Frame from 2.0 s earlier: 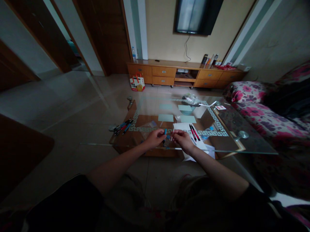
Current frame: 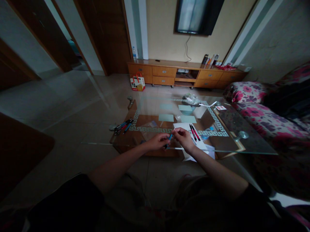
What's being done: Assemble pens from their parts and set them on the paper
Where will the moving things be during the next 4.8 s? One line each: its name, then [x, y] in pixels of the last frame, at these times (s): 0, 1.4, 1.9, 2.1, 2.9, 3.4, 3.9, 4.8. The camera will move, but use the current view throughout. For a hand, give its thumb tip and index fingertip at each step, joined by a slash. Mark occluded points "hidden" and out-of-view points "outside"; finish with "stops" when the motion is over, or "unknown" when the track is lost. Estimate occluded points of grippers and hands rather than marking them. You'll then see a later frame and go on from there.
thin white ink refill: [172, 133] [170, 132] [167, 129] [166, 128] [166, 128] [166, 128] [167, 129] [169, 130]
left hand: [172, 142]/[171, 142] [171, 147]/[171, 133] [170, 142]/[170, 131] [169, 141]/[169, 131] [169, 141]/[169, 132] [169, 141]/[169, 132] [169, 141]/[169, 132] [170, 144]/[170, 134]
right hand: [173, 131]/[173, 133] [170, 135]/[169, 135] [179, 128]/[177, 130] [183, 127]/[180, 129] [179, 135]/[177, 131] [179, 135]/[178, 133] [178, 134]/[177, 131] [173, 133]/[173, 131]

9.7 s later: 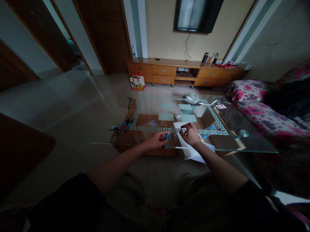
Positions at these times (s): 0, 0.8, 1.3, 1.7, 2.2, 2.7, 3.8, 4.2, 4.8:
black pen grip sleeve: [186, 132] [176, 127] [176, 127] [175, 129] [173, 130] [171, 133] [170, 136] stops
right hand: [181, 131]/[182, 128] [181, 125]/[180, 125] [180, 126]/[179, 124] [179, 126]/[178, 125] [177, 129]/[176, 127] [175, 130]/[175, 130] [173, 134]/[176, 139] [173, 135]/[173, 135] [173, 138]/[172, 135]

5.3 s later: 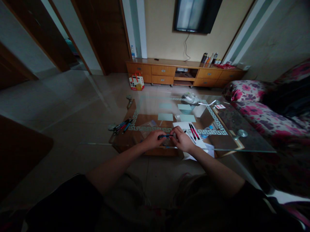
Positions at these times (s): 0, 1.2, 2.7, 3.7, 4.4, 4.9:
small dark pen tip: [186, 131] [186, 131] [182, 129] [174, 130] [174, 132] [175, 133]
right hand: [171, 137]/[171, 135] [171, 137]/[169, 137] [183, 128]/[182, 128] [178, 132]/[173, 130] [176, 134]/[172, 131] [175, 136]/[171, 132]

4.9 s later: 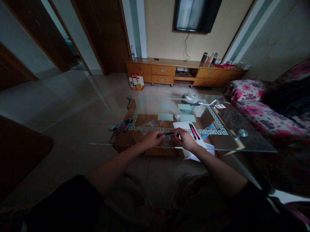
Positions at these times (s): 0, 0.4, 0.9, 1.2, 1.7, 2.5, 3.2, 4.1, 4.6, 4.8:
small dark pen tip: [175, 133] [174, 135] hidden hidden hidden hidden [182, 132] [171, 135] stops
right hand: [175, 136]/[171, 132] [175, 137]/[171, 134] [173, 138]/[170, 135] [172, 137]/[170, 136] [172, 137]/[169, 137] [180, 135]/[180, 128] [183, 133]/[181, 133] [173, 135]/[172, 135] stops

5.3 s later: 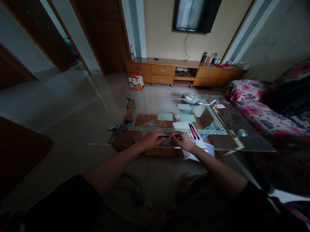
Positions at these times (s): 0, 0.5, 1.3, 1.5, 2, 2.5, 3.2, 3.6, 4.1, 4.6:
blue pen barrel: [163, 137] [164, 137] [165, 136] [166, 135] [166, 136] [168, 134] [176, 125] [197, 127] [196, 131] [196, 131]
black pen grip sleeve: [168, 136] [168, 136] [169, 136] [170, 135] [170, 136] [173, 131] [174, 132] [199, 132] [198, 135] [198, 135]
left hand: [165, 139]/[166, 138] [164, 139]/[166, 137] [164, 137]/[167, 137] [164, 136]/[167, 136] [165, 139]/[165, 138] [164, 139]/[168, 136] [168, 140]/[170, 133] [165, 138]/[167, 134] stops
right hand: [171, 136]/[171, 139] [171, 136]/[171, 136] [172, 135]/[172, 137] [173, 134]/[173, 136] [173, 133]/[175, 139] [178, 127]/[178, 133] [177, 129]/[177, 129] [200, 129]/[199, 128] [200, 132]/[198, 132] [198, 134]/[198, 134]

